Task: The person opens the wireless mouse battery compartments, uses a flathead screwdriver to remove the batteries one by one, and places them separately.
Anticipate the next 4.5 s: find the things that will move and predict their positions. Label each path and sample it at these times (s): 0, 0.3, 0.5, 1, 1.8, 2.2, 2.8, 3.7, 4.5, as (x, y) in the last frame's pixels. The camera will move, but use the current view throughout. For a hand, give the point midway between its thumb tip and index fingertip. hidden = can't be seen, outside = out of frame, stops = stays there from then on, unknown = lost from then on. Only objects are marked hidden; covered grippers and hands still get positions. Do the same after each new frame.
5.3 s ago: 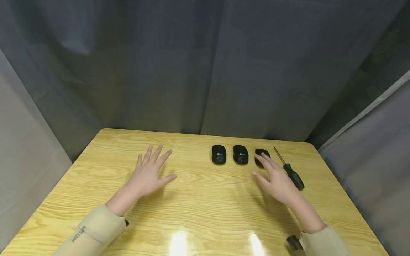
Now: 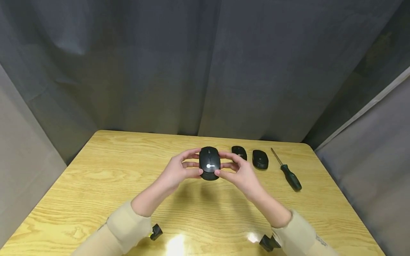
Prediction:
black wireless mouse: (209, 163) (208, 170) (206, 175) (205, 181) (206, 177) (206, 177) (206, 179) (204, 183) (205, 187)
black battery cover: hidden hidden hidden hidden hidden hidden (210, 170) (212, 176) (215, 190)
left hand: (208, 159) (207, 165) (205, 171) (203, 177) (205, 176) (205, 178) (204, 174) (206, 177) (208, 177)
right hand: (222, 161) (222, 169) (221, 174) (220, 181) (220, 179) (220, 180) (221, 176) (221, 178) (221, 181)

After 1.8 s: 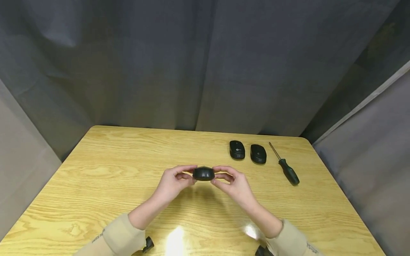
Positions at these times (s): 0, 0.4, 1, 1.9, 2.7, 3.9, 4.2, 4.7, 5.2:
black wireless mouse: (204, 174) (204, 174) (204, 175) (203, 180) (203, 184) stops
black battery cover: hidden hidden (208, 166) (210, 172) (213, 186) (216, 185) stops
left hand: (203, 173) (203, 174) (202, 170) (204, 173) (206, 173) (207, 179) stops

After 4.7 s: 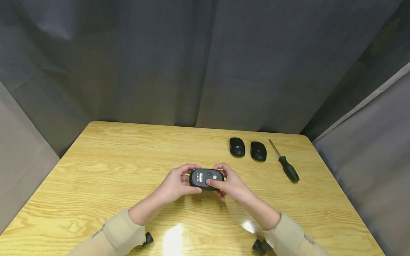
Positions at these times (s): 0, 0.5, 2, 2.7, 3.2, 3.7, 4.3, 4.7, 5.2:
black wireless mouse: (206, 179) (206, 180) (200, 179) (195, 178) stops
black battery cover: (217, 183) (217, 184) (214, 183) (220, 168) (214, 158) (209, 154) (207, 154) (205, 154) (203, 155)
left hand: (207, 178) (207, 179) (201, 177) (196, 177) stops
right hand: (216, 175) (216, 177) (222, 175) (230, 162) (224, 152) (218, 147) (215, 147) (213, 147) (212, 149)

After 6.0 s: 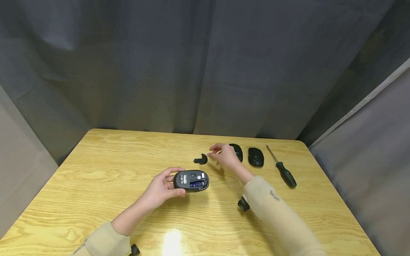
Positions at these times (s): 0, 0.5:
right hand: (215, 151) (226, 145)

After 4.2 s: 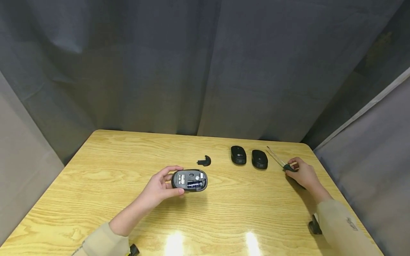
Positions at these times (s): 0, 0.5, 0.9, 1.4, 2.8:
black wireless mouse: (190, 181) (189, 180) (188, 179) (188, 179) (185, 173)
green-handled flathead screwdriver: (287, 167) (287, 165) (284, 161) (279, 158) (252, 162)
right hand: (291, 166) (291, 165) (290, 162) (284, 159) (260, 164)

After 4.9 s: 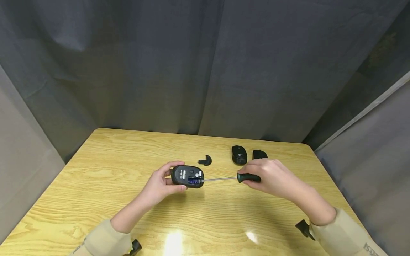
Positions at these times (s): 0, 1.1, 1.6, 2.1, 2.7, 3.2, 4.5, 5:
green-handled flathead screwdriver: (239, 178) (239, 173) (237, 176) (232, 179) (228, 180) (235, 175) (259, 173) (265, 174)
right hand: (247, 178) (246, 173) (245, 177) (241, 180) (236, 180) (243, 176) (264, 172) (271, 173)

